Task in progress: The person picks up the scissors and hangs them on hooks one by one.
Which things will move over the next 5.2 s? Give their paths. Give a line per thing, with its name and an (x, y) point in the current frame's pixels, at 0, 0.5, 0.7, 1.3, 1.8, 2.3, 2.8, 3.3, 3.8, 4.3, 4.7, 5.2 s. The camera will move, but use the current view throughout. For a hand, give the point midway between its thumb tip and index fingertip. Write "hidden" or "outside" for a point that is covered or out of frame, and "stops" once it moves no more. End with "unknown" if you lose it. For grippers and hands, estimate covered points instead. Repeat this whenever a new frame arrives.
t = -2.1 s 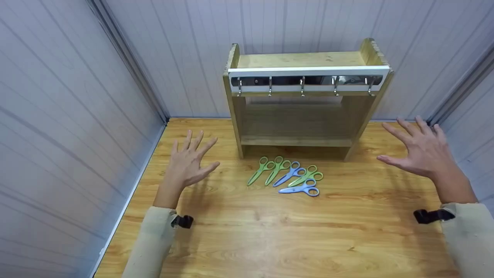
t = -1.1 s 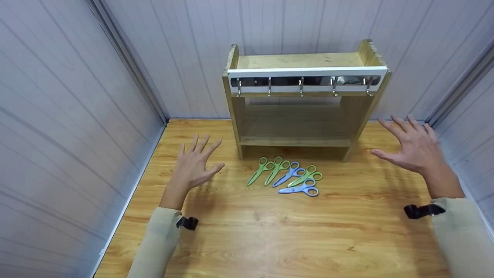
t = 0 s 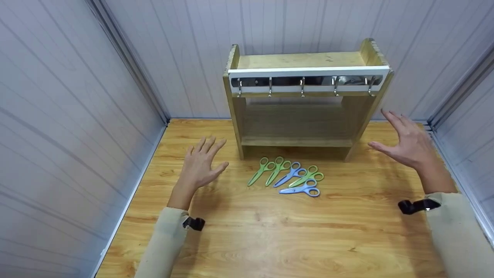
left hand: (224, 150) (228, 151) (230, 151) (236, 153) (239, 154) (243, 155) (248, 157) (250, 159) (252, 161) (254, 164) stops
right hand: (373, 126) (373, 122) (372, 121) (370, 117) (367, 114) stops

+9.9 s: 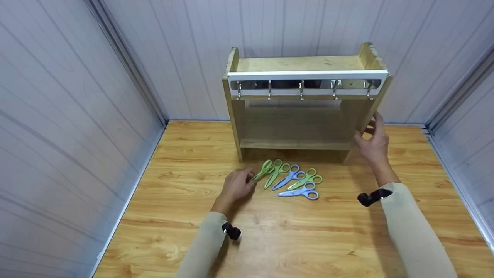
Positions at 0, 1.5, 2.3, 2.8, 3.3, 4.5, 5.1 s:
green safety scissors: (262, 171) (262, 156) (261, 147) (261, 143) (260, 139) (253, 126) (246, 119)
left hand: (253, 176) (253, 163) (252, 154) (252, 150) (252, 147) (244, 134) (238, 127)

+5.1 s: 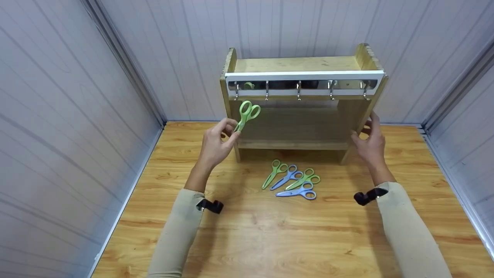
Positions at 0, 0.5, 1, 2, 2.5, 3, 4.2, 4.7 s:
left hand: (236, 128) (232, 124) (231, 121) (232, 124) (233, 127) (232, 129) (231, 132) (231, 138)

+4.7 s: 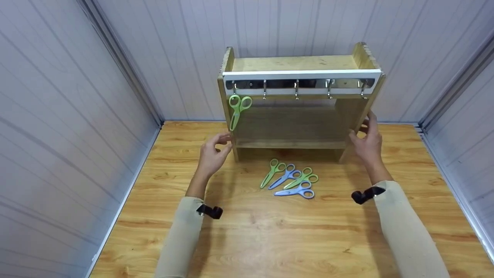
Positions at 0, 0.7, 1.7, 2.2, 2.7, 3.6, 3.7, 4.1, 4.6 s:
left hand: (229, 138) (234, 145) (247, 152) (253, 155) (258, 160) (262, 168) (263, 169) (265, 172) (266, 174)

